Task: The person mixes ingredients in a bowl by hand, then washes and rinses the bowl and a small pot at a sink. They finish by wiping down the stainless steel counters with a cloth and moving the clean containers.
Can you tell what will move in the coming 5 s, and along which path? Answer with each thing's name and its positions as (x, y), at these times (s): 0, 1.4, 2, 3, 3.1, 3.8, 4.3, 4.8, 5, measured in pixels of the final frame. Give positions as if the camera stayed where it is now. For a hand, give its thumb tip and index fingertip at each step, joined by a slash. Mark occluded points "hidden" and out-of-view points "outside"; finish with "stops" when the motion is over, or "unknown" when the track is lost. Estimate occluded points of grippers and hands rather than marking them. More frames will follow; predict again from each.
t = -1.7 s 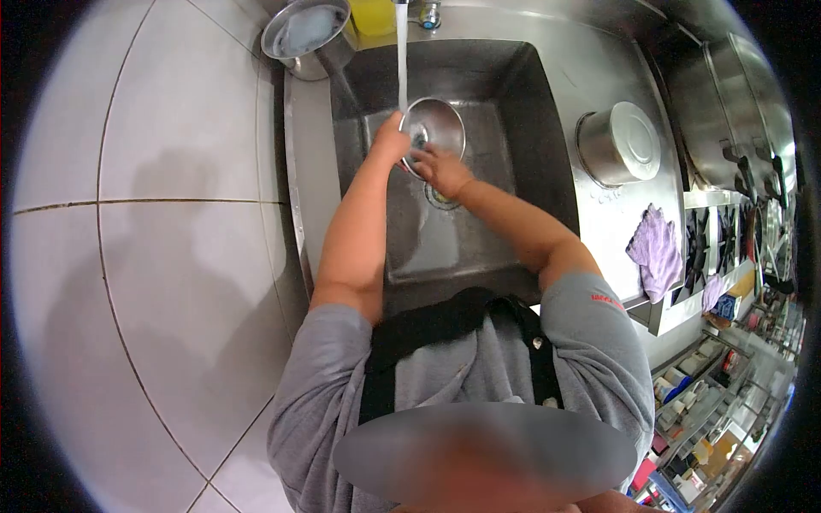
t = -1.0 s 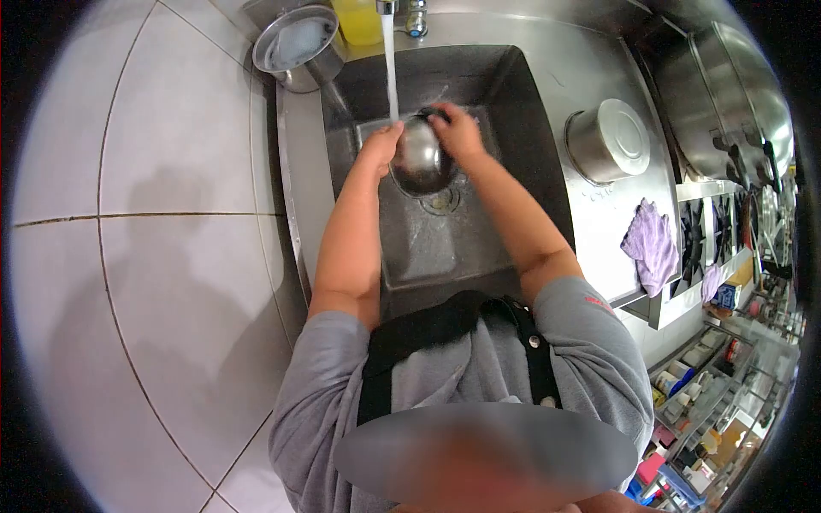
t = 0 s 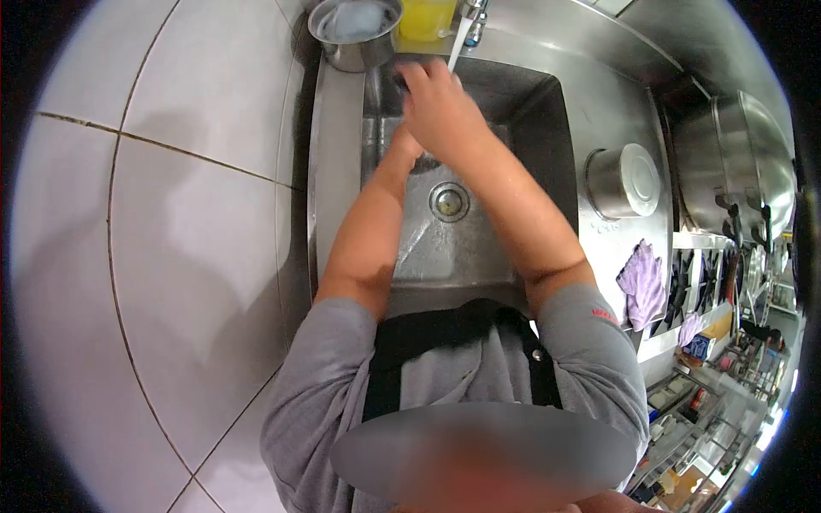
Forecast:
stainless steel bowl: (426, 159) (457, 199) (464, 259) (523, 191) (540, 182) (521, 110) (450, 185) (585, 301) (628, 271)
purple cloth: (643, 283) (643, 283) (643, 283) (331, 329) (313, 282) (322, 124) (421, 320) (620, 268) (643, 244)
dark scouring pad: (402, 77) (365, 13) stops
left hand: (433, 121)/(431, 125) (423, 166)/(427, 171) (468, 218)/(455, 214) (505, 195)/(501, 180) (507, 187)/(505, 171) (446, 97)/(452, 88) (451, 157)/(441, 155) (615, 275)/(606, 271) (641, 324)/(628, 326)
right hand: (414, 97)/(409, 72) (506, 293)/(502, 290) (588, 298)/(585, 285) (360, 315)/(334, 317) (335, 272)/(313, 259) (326, 143)/(321, 115) (445, 325)/(421, 312) (638, 288)/(648, 263) (664, 250)/(651, 238)

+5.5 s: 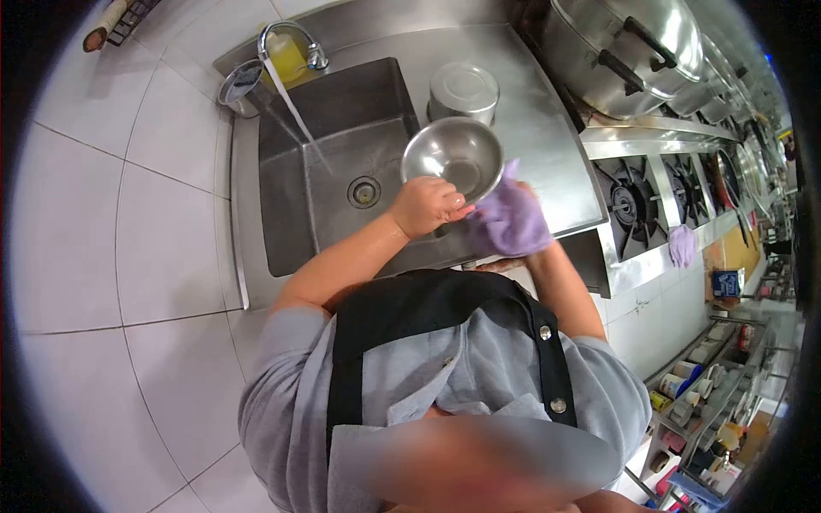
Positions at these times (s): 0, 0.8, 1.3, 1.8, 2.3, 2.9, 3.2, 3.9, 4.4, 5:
stainless steel bowl: (453, 159) (513, 180) (513, 180) (513, 180) (513, 180) (513, 180) (513, 180) (513, 180) (513, 180) (416, 144)
small steel pot: (463, 94) (463, 94) (327, 126) (310, 218) (316, 215) (311, 212) (314, 212) (321, 209) (343, 184) (367, 216)
purple cloth: (512, 215) (504, 94) (448, 92) (454, 146) (481, 90) (352, 69) (313, 86) (402, 77) (471, 104) (471, 104)
left hand: (470, 213)/(449, 209) (414, 98)/(406, 97) (314, 117)/(309, 124) (306, 205)/(300, 210) (311, 208)/(307, 212) (309, 209)/(305, 214) (308, 209)/(305, 213) (307, 207)/(307, 208) (308, 159)/(317, 166) (380, 163)/(362, 165)
right hand: (513, 176)/(495, 177) (503, 72)/(503, 74) (447, 72)/(446, 69) (429, 132)/(467, 116) (461, 68)/(493, 69) (333, 71)/(334, 59) (299, 77)/(299, 72) (372, 60)/(377, 47) (499, 136)/(506, 103) (446, 123)/(444, 115)

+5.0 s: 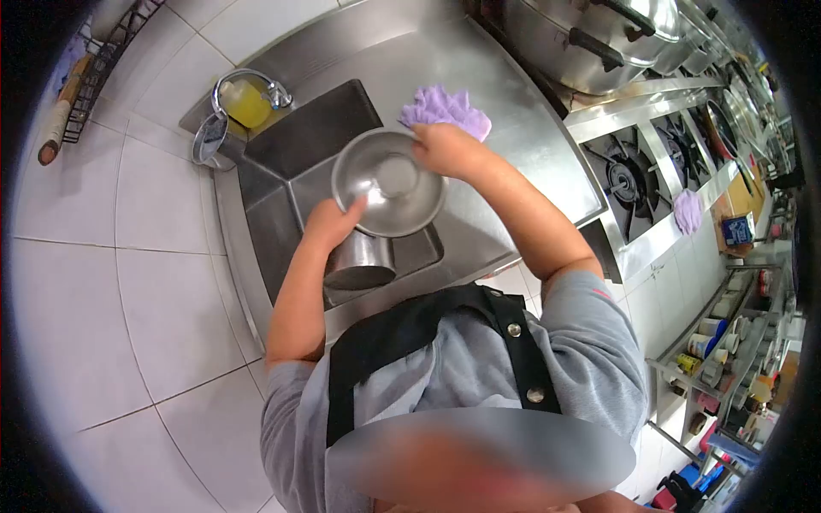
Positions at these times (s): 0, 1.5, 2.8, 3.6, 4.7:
stainless steel bowl: (390, 182) (267, 199) (541, 133) (500, 107) (500, 107)
small steel pot: (359, 258) (311, 258) (486, 187) (508, 188) (508, 188)
purple cloth: (445, 113) (400, 95) (573, 199) (569, 172) (556, 177)
left hand: (360, 203)/(345, 206) (259, 218)/(265, 216) (515, 210)/(496, 205) outside outside
right hand: (417, 150)/(415, 140) (400, 111)/(391, 97) (569, 155)/(556, 161) (564, 212)/(551, 184) (659, 190)/(655, 187)

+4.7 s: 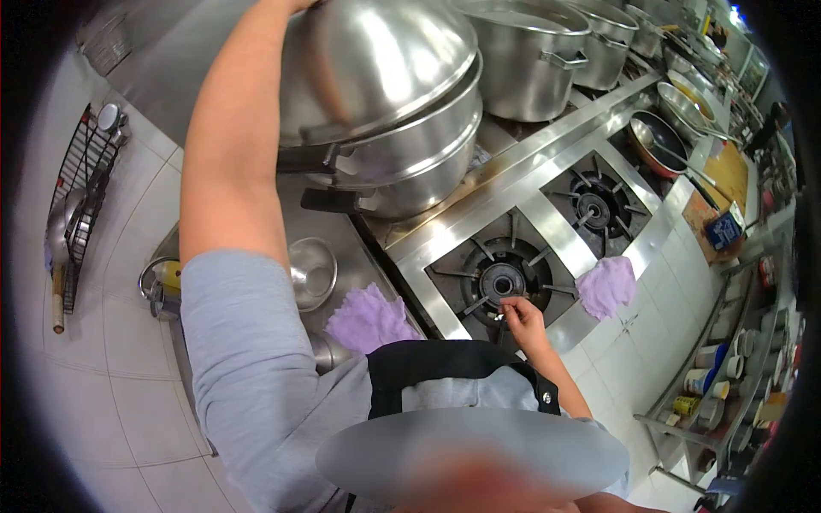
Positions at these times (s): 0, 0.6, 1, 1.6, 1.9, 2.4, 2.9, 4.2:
stainless steel bowl: (309, 273) (309, 273) (309, 273) (309, 273) (309, 273) (309, 273) (309, 273) (173, 380)
small steel pot: (321, 353) (321, 353) (321, 353) (321, 353) (321, 353) (321, 353) (321, 353) (201, 428)
purple cloth: (371, 321) (371, 321) (371, 321) (371, 321) (371, 321) (371, 321) (371, 321) (275, 292)
left hand: outside (289, 130)/(302, 97) (225, 272)/(226, 253) (240, 280)/(241, 263) (253, 278)/(253, 264) (268, 346)/(257, 313) (292, 325)/(300, 305) (182, 409)/(180, 404)
right hand: (509, 308)/(504, 305) (606, 334)/(607, 329) (593, 314)/(597, 307) (594, 314)/(596, 306) (595, 313)/(595, 305) (606, 343)/(605, 342) (562, 373)/(567, 364) (266, 302)/(263, 283)

